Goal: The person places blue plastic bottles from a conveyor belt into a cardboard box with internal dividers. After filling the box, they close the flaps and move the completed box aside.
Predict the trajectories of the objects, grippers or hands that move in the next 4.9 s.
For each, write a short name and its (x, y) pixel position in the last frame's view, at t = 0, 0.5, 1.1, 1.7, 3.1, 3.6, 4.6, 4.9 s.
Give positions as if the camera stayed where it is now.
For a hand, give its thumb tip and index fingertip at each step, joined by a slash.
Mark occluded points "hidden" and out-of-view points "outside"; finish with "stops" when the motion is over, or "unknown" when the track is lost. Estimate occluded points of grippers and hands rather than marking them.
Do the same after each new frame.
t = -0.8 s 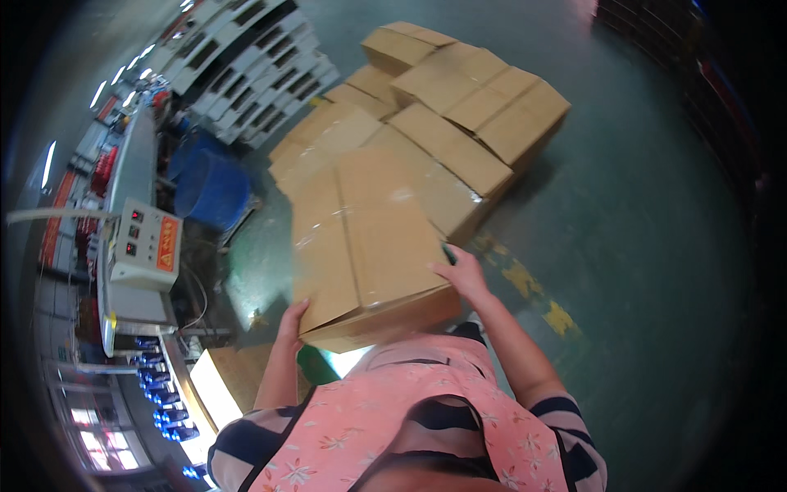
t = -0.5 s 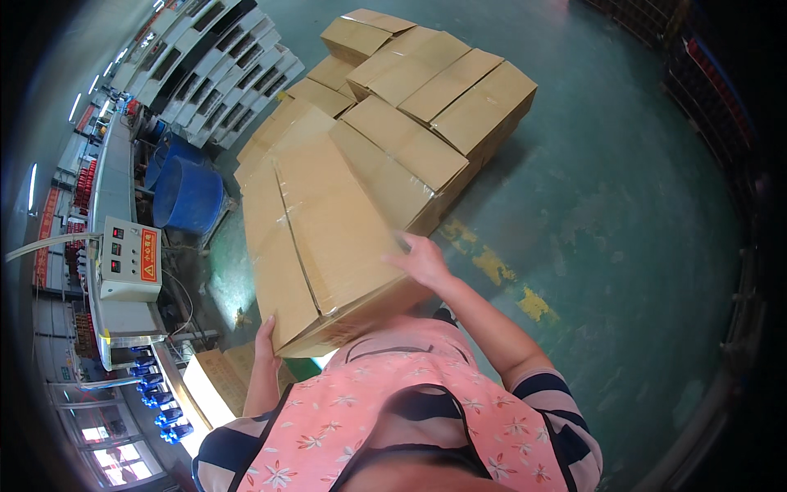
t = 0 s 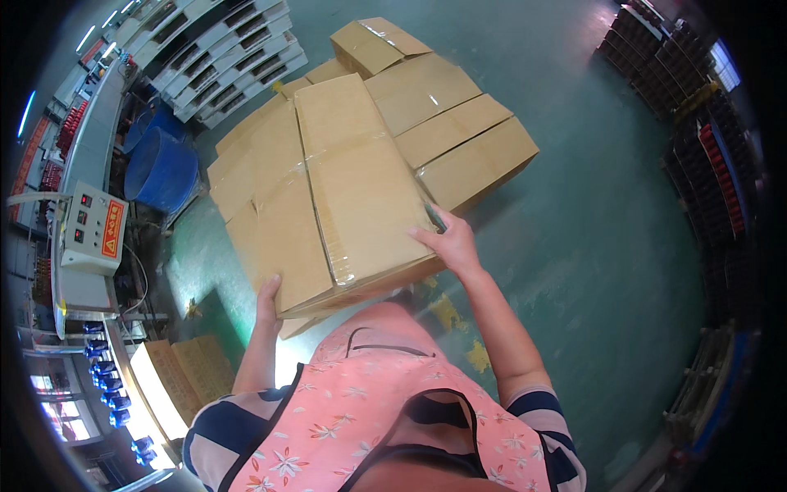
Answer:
taped cardboard box: (338, 197) (366, 143) (383, 142) (313, 32) (324, 60) (328, 57) (334, 58) (336, 54)
green utility knife: (435, 218) (441, 134) (435, 134) (368, 10) (370, 48) (381, 68) (383, 67) (395, 64)
left hand: (275, 275)/(284, 269) (302, 241)/(312, 238) (363, 296)/(374, 298) (287, 97)/(273, 100) (304, 107)/(294, 113) (312, 109)/(303, 108) (321, 114)/(310, 108) (346, 116)/(333, 116)
right hand: (413, 230)/(427, 201) (430, 147)/(430, 129) (438, 148)/(421, 131) (361, 19)/(359, 8) (365, 53)/(367, 54) (378, 69)/(378, 66) (387, 71)/(383, 64) (393, 68)/(390, 65)

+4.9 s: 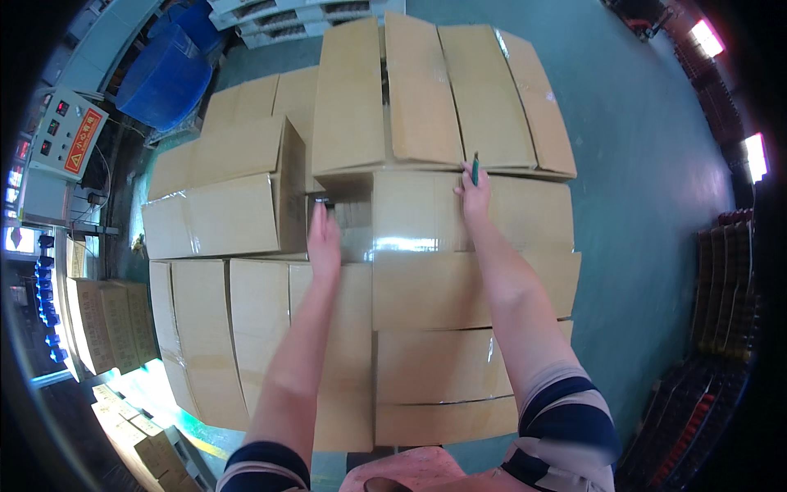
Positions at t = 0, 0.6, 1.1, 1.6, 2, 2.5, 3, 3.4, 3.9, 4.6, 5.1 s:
green utility knife: (475, 171) (505, 208) (478, 399) (320, 456) (224, 454) (131, 404) (97, 380) (52, 317) (35, 271) (43, 235) (38, 248)
left hand: (331, 230)/(316, 211) (322, 452)/(322, 446) (328, 459)/(333, 451) (271, 484)/(270, 477) outside/(250, 490) (214, 486)/(215, 484) (172, 463)/(174, 466) (105, 415)/(107, 411) (72, 386)/(74, 384) (51, 315)/(50, 311) (50, 293)/(48, 290)
right hand: (465, 176)/(467, 166) (490, 208)/(482, 203) (471, 393)/(462, 389) (304, 456)/(301, 444) (221, 458)/(223, 453) (132, 410)/(138, 410) (97, 384)/(100, 383) (54, 323)/(55, 319) (34, 276)/(35, 268) (46, 239)/(46, 234) (39, 253)/(39, 245)

